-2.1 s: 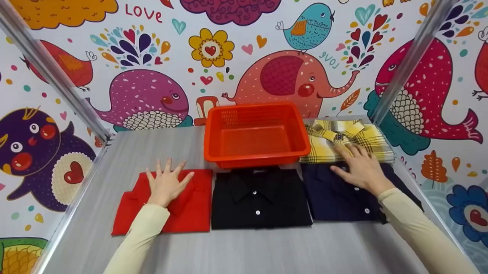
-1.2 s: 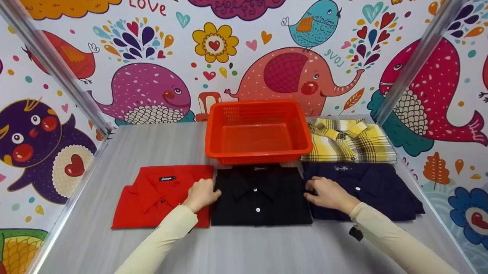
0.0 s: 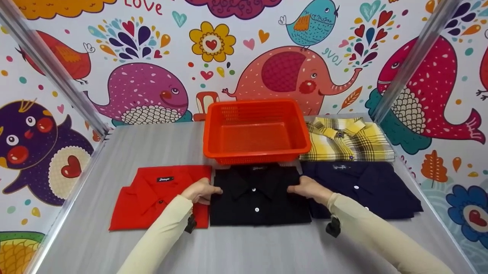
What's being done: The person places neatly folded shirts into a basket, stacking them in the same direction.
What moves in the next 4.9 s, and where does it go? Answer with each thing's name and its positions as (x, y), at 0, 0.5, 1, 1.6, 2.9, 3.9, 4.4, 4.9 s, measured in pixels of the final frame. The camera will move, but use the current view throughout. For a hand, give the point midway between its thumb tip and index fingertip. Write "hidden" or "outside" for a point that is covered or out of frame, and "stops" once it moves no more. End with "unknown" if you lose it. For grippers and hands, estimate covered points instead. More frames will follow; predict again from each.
black folded shirt: (259, 194) (259, 195) (257, 194) (255, 196) (266, 196) (266, 159) (267, 135) (267, 122)
left hand: (217, 195) (217, 195) (213, 193) (212, 193) (220, 190) (220, 158) (219, 135) (223, 121)
right hand: (292, 192) (292, 188) (288, 184) (291, 183) (307, 183) (307, 151) (310, 130) (308, 114)

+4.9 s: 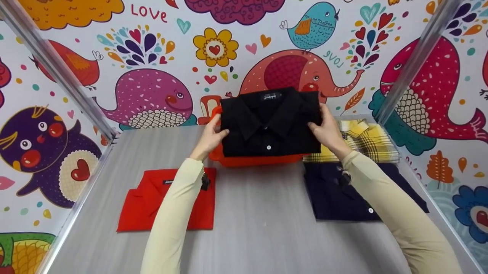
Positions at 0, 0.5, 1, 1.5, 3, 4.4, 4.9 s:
black folded shirt: (270, 124) (265, 121) (261, 125) (260, 128) (259, 139) stops
left hand: (226, 124) (222, 121) (221, 126) (222, 128) (196, 146) (217, 181) (239, 191)
right hand: (310, 116) (303, 110) (298, 116) (296, 121) (308, 136) (342, 163) (359, 170)

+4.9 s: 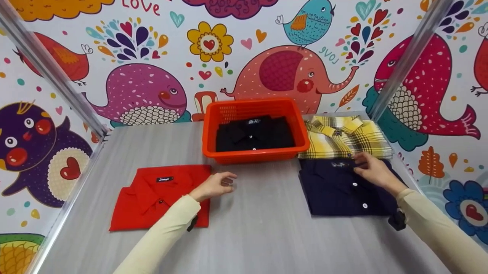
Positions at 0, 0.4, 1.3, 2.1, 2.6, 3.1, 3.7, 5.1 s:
navy folded shirt: (355, 187) (355, 187) (355, 187) (355, 187) (349, 189) (340, 193) (329, 195) (302, 199)
left hand: (235, 188) (249, 193) (276, 206) (296, 196) (299, 192) (292, 190) (285, 192) (255, 190)
right hand: (354, 166) (369, 173) (397, 177) unknown

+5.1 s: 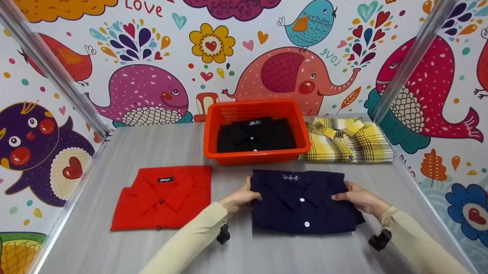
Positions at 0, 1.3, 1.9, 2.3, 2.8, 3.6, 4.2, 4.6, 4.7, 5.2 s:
navy folded shirt: (303, 201) (283, 191) (280, 176) (279, 166) (276, 149) (266, 132) (263, 124) (261, 120) stops
left hand: (256, 191) (238, 185) (233, 171) (233, 161) (230, 145) (220, 130) (219, 120) (219, 115) stops
right hand: (338, 194) (319, 178) (317, 166) (317, 155) (317, 137) (301, 120) (299, 111) (296, 108) (295, 109) (293, 111)

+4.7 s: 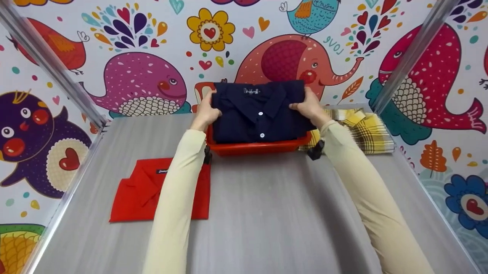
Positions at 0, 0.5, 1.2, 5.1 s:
navy folded shirt: (260, 113) (259, 114) (259, 126) (259, 126)
red folded shirt: (163, 190) (163, 190) (163, 190) (179, 192)
left hand: (217, 107) (216, 108) (201, 116) (135, 197)
right hand: (296, 100) (294, 101) (302, 110) (218, 182)

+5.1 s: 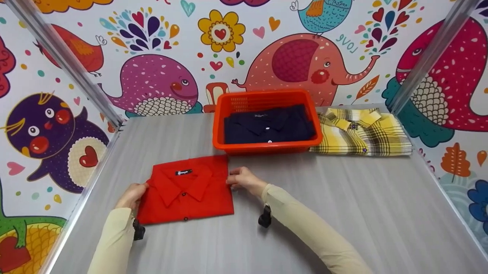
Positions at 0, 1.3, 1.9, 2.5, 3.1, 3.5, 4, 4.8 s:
red folded shirt: (188, 190) (217, 199) (243, 195) (262, 190) (271, 180) (274, 169) (272, 156) (268, 131)
left hand: (147, 194) (180, 196) (203, 193) (222, 189) (230, 179) (233, 169) (231, 154) (229, 130)
right hand: (228, 181) (251, 188) (279, 186) (302, 184) (314, 177) (317, 168) (315, 156) (312, 127)

